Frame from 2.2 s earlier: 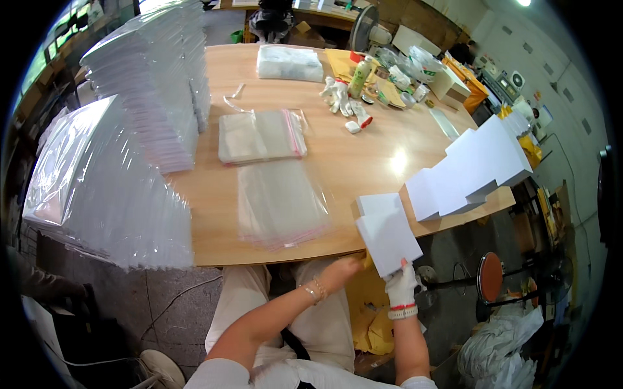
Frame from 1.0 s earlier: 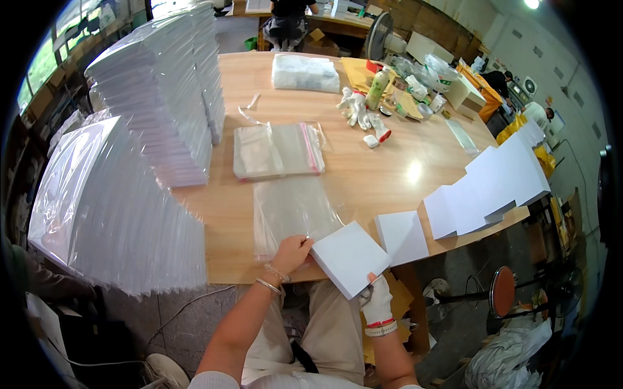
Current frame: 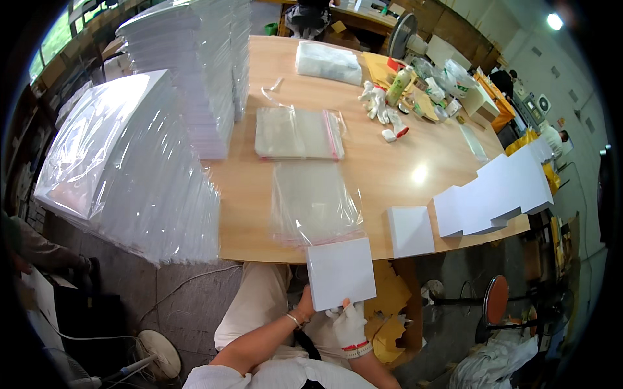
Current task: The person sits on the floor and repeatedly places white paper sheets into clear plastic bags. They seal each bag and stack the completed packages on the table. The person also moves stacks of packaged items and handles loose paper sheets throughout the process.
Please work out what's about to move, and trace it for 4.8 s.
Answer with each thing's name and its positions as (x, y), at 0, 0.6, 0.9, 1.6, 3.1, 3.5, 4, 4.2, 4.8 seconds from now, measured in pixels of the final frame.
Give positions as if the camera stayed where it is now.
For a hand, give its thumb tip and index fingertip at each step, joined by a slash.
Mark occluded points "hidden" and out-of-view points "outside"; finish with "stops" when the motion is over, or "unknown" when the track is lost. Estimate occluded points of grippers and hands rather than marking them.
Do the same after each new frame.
bundle of white paper sheets: (342, 273) (342, 272) (333, 267) (325, 234) (329, 237) (329, 237) (327, 239) (324, 239) (319, 240)
clear plastic bag: (317, 207) (316, 210) (316, 210) (321, 230) (321, 237) (318, 240) (318, 238) stops
left hand: (326, 291)/(327, 291) (325, 296)/(328, 291) (326, 298)/(328, 291) (304, 284)/(310, 283) (280, 286)/(284, 279) (283, 285)/(290, 281) (281, 252)/(276, 253) (285, 250)/(281, 245) (288, 259)/(276, 237)
right hand: (349, 302)/(346, 293) (348, 298)/(342, 298) (345, 295)/(339, 294) (339, 295)/(333, 296) (396, 310)/(398, 306) (360, 282)/(360, 280) (357, 255)/(361, 261) (350, 258)/(356, 261) (346, 268)/(346, 254)

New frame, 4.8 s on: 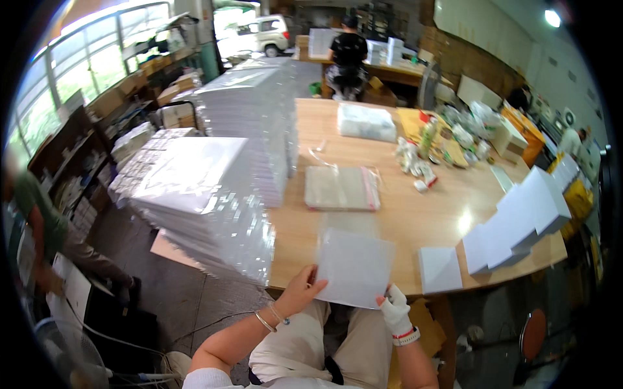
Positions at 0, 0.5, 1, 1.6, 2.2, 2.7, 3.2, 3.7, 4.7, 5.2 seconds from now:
bundle of white paper sheets: (353, 269) (185, 157) (198, 156) stops
bundle of white paper sheets: (440, 269) (440, 269) (440, 269) (443, 279) (400, 305) (384, 295) (389, 295) (374, 310) (364, 274) (363, 275)
clear plastic bag: (353, 266) (188, 154) (198, 156) stops
clear plastic bag: hidden hidden (354, 248) (351, 247) (351, 251) (357, 247) (363, 252) (359, 256) (364, 273) (362, 275)
left hand: (327, 282)/(319, 266) (151, 157)/(158, 150) (113, 256)/(118, 231) (347, 283)/(350, 278) (350, 272)/(351, 268) (348, 265)/(342, 256) (351, 283)/(351, 283) (367, 327)/(368, 321) (360, 328)/(362, 326) (345, 322)/(344, 317)
right hand: (376, 296)/(378, 285) (228, 180)/(225, 155) (431, 280)/(429, 277) (457, 293)/(454, 293) (423, 318)/(423, 307) (407, 305)/(402, 303) (405, 311)/(402, 308) (388, 328)/(382, 326) (376, 304)/(374, 299) (375, 329)/(371, 330)

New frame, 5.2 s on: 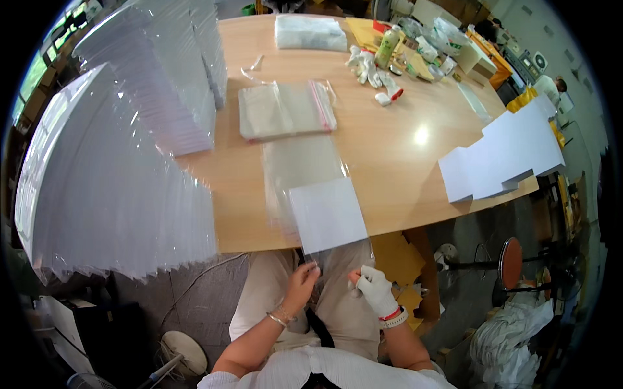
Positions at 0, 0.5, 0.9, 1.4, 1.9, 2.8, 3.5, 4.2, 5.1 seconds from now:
bundle of white paper sheets: (328, 215) (325, 221) (324, 222) (324, 222) (324, 222) (319, 225) (59, 118) (80, 119) (79, 118)
clear plastic bag: (326, 214) (322, 219) (319, 224) (318, 223) (318, 222) (315, 219) (77, 106) (89, 114) (79, 118)
tall stack of bagged paper packs: (112, 185) (112, 185) (112, 185) (112, 185) (112, 185) (112, 185) (112, 185) (110, 200) (108, 190)
left hand: (318, 272)/(315, 264) (295, 277)/(309, 276) (295, 280)/(306, 279) (293, 283)/(303, 282) (292, 279)/(300, 273) (294, 248)/(289, 245) (24, 161)/(43, 155) unknown
right hand: (355, 279)/(351, 281) (308, 286)/(312, 283) (354, 277)/(358, 273) (436, 264)/(435, 264) (367, 263)/(369, 260) (354, 236)/(358, 225) (46, 156)/(61, 150) (134, 30)/(149, 57) (235, 112)/(213, 99)

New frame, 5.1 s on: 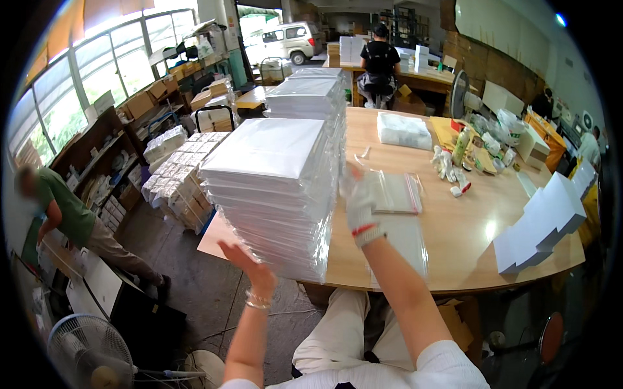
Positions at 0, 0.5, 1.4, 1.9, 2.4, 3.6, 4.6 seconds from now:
bundle of white paper sheets: (268, 149) (250, 150) (257, 122) (269, 119) (270, 120) (277, 82) hidden
clear plastic bag: (268, 149) (250, 150) (257, 122) (269, 119) (270, 120) (277, 82) hidden
tall stack of bagged paper packs: (274, 204) (265, 199) (276, 167) (281, 168) (284, 166) (297, 124) (309, 130)
left hand: (260, 263)/(230, 238) (266, 257)/(277, 244) (272, 227)/(283, 218) (266, 223)/(284, 222) (272, 215)/(289, 211) (275, 180)/(274, 184) (485, 254)/(490, 241)
right hand: (360, 186)/(347, 174) (324, 246)/(317, 251) (325, 213)/(322, 216) (310, 245)/(308, 240) (308, 238)/(306, 230) (311, 182)/(311, 179) (509, 274)/(513, 270)

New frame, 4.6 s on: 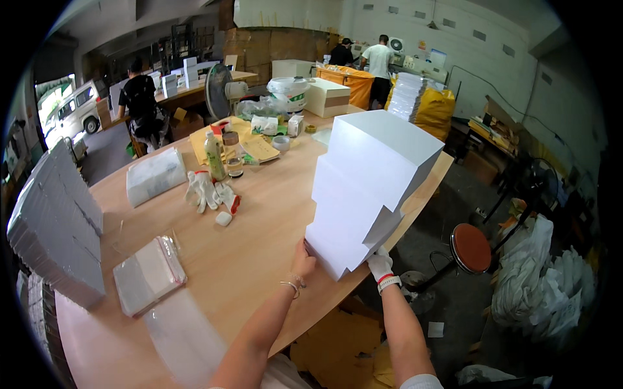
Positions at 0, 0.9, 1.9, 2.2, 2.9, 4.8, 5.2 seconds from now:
bundle of white paper sheets: (387, 141) (370, 164) (348, 200) (352, 197) (360, 229) (262, 383) outside
tall staggered stack of white paper: (365, 193) (341, 219) (318, 251) stops
left hand: (316, 257)/(315, 236) (277, 300)/(273, 276) outside outside (348, 303)/(365, 298) (210, 359)/(205, 356) (200, 352)/(198, 351)
right hand: (369, 250)/(372, 240) (355, 282)/(349, 271) (397, 272)/(403, 246) (422, 269)/(425, 249) (438, 335)/(467, 319) (287, 384)/(281, 375) outside/(275, 382)

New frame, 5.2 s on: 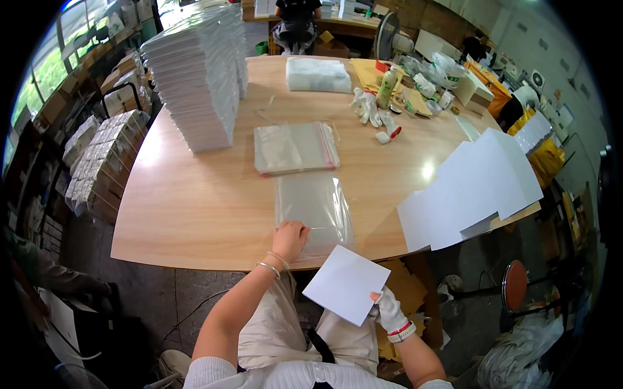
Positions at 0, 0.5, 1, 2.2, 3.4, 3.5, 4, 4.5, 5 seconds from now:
bundle of white paper sheets: (347, 284) (333, 269) (349, 256) (337, 237) (333, 239) (334, 242) (332, 246) (263, 242) (201, 239)
clear plastic bag: (313, 216) (314, 208) (316, 209) (333, 238) (347, 242) (348, 242) (345, 240) (263, 244) (201, 241)
left hand: (308, 234)/(304, 233) (304, 232)/(303, 224) (309, 239)/(306, 240) (339, 293)/(340, 292) (308, 286)/(315, 280) (307, 285)/(309, 281) (301, 261)/(297, 261) (232, 265)/(233, 257) (208, 248)/(202, 231)
right hand: (373, 291)/(365, 285) (362, 278)/(356, 274) (369, 269)/(367, 270) (353, 268)/(351, 265) (369, 274)/(372, 268) (371, 275)/(372, 271) (369, 258)/(371, 265) (294, 268)/(298, 265) (247, 263)/(252, 259)

